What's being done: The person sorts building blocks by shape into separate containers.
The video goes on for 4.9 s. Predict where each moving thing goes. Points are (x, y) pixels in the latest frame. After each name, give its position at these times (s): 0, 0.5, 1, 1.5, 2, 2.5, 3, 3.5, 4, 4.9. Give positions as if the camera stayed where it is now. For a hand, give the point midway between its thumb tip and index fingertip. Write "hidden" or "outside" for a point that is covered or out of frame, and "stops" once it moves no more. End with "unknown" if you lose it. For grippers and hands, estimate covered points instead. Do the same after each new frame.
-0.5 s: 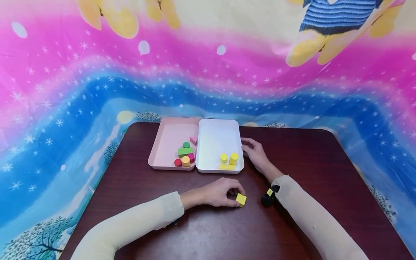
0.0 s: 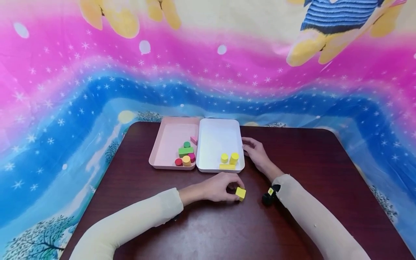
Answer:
yellow cube block: (240, 194) (239, 184) (235, 169) (228, 161) (226, 155) (222, 152) (220, 152) (219, 150) (219, 146) (216, 147)
left hand: (244, 195) (242, 185) (239, 171) (231, 162) (229, 157) (225, 154) (223, 153) (221, 152) (222, 147) (219, 147)

